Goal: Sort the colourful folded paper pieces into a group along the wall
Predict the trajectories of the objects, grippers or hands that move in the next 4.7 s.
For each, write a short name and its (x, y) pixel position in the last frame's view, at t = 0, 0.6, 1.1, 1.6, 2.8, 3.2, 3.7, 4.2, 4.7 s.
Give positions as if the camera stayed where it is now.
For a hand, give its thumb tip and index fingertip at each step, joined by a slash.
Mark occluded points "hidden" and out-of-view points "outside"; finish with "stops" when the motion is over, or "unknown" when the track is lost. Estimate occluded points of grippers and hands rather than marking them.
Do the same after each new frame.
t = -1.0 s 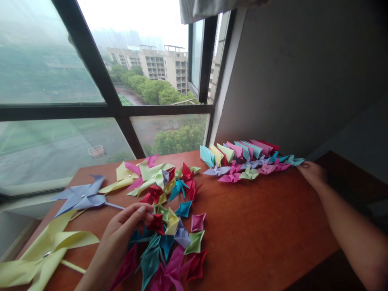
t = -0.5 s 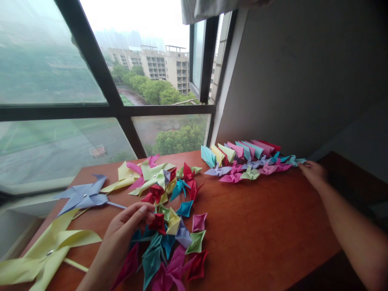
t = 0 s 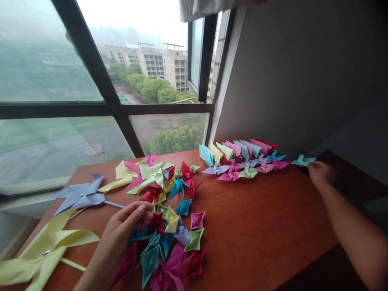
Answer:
bright blue paper crane: (178, 187) (178, 187) (178, 187) (178, 187) (172, 189) (156, 212) (156, 216) (152, 218) (156, 209)
left hand: (150, 206)/(152, 208) (149, 206)/(151, 207) (150, 205)/(152, 207) (146, 206)/(150, 207) (146, 208)/(150, 201) (154, 216)/(157, 207) (155, 220)/(155, 220) (132, 223)/(135, 236) (138, 226)/(140, 227)

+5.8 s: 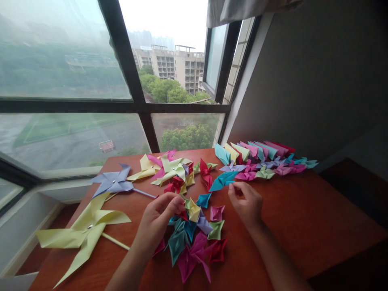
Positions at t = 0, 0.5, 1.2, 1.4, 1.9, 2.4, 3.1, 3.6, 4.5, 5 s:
bright blue paper crane: (222, 180) (240, 186) stops
light blue paper crane: (178, 234) (178, 234) (178, 234) (178, 234) (178, 234) (178, 234) (178, 234) (177, 234) (185, 202) (188, 210)
left hand: (182, 198)/(185, 205) (179, 196)/(181, 202) (179, 196)/(181, 201) (178, 196)/(180, 201) (177, 196)/(179, 202) (172, 196)/(173, 196) (169, 208)/(166, 217) (168, 226)/(168, 230) (181, 202)/(182, 206) (181, 208)/(180, 218)
right hand: (232, 186)/(231, 189) (246, 187)/(245, 190) (248, 187)/(246, 189) (248, 187)/(247, 189) (247, 186)/(248, 183) (234, 195)/(229, 193) (211, 201)/(208, 205) (194, 186)/(191, 188) (192, 202)/(188, 204) (197, 203)/(196, 212)

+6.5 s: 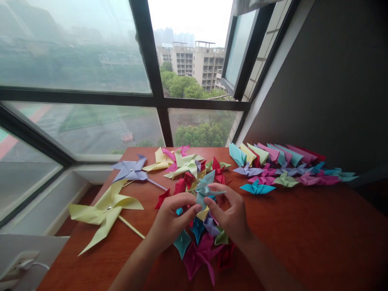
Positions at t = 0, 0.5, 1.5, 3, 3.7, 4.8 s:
light blue paper crane: (205, 188) (205, 192) (205, 192) (202, 198) (203, 188) (291, 200)
left hand: (202, 206)/(202, 212) (204, 213)/(205, 219) (196, 203)/(196, 209) (186, 208)/(186, 212) (199, 200)/(197, 201) (191, 190)/(194, 201)
right hand: (206, 199)/(207, 189) (204, 199)/(203, 192) (231, 179)/(227, 174) (221, 184)/(220, 183) (212, 191)/(210, 192) (301, 206)/(300, 207)

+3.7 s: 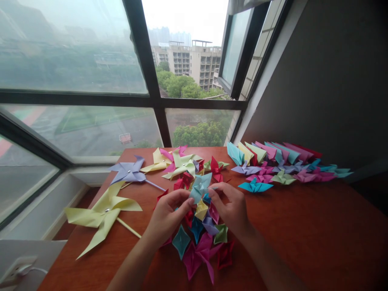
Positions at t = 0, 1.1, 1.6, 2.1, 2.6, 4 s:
light blue paper crane: (201, 188) (287, 197) (281, 190) stops
left hand: (197, 200)/(195, 200) (190, 190)/(192, 201) (187, 189)/(191, 204) (186, 190)/(191, 203) (172, 182)/(175, 192) (175, 185)/(176, 193)
right hand: (211, 191)/(208, 192) (298, 203)/(298, 204) (289, 194)/(288, 195) (284, 194)/(284, 192) (283, 193)/(285, 185) (288, 197)/(286, 196)

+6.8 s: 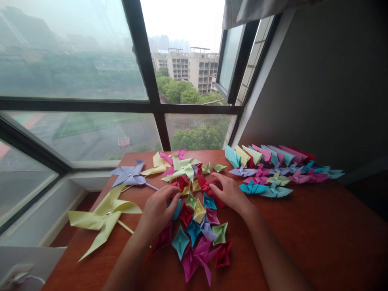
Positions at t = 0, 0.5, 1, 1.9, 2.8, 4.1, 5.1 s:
red paper crane: (210, 188) (211, 189) (209, 193) (188, 189) (193, 190) (191, 200) (190, 197)
left hand: (179, 195)/(182, 194) (179, 195)/(181, 194) (184, 195)/(185, 201) (190, 199)/(193, 200) (185, 200)/(190, 198) (186, 206)/(185, 211) (182, 204)/(182, 210)
right hand: (212, 184)/(209, 176) (219, 186)/(216, 187) (213, 184)/(212, 183) (196, 204)/(191, 202) (201, 192)/(196, 188) (204, 200)/(202, 202) (208, 189)/(209, 197)

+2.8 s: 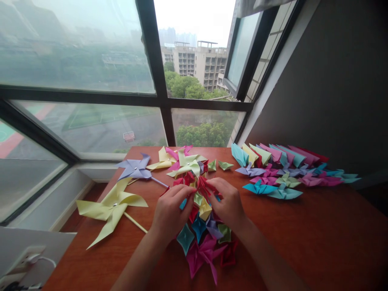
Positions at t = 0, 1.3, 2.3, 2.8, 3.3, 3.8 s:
red paper crane: (202, 187) (201, 197) (201, 194) (203, 196) (205, 187) (201, 185)
left hand: (192, 196)/(197, 194) (193, 202)/(192, 207) (190, 200)/(189, 206) (188, 210)/(186, 210) (194, 197)/(195, 198) (190, 188)/(189, 190)
right hand: (208, 189)/(203, 185) (212, 197)/(209, 199) (216, 186)/(216, 195) (220, 182)/(220, 195) (219, 177)/(217, 181) (215, 177)/(213, 181)

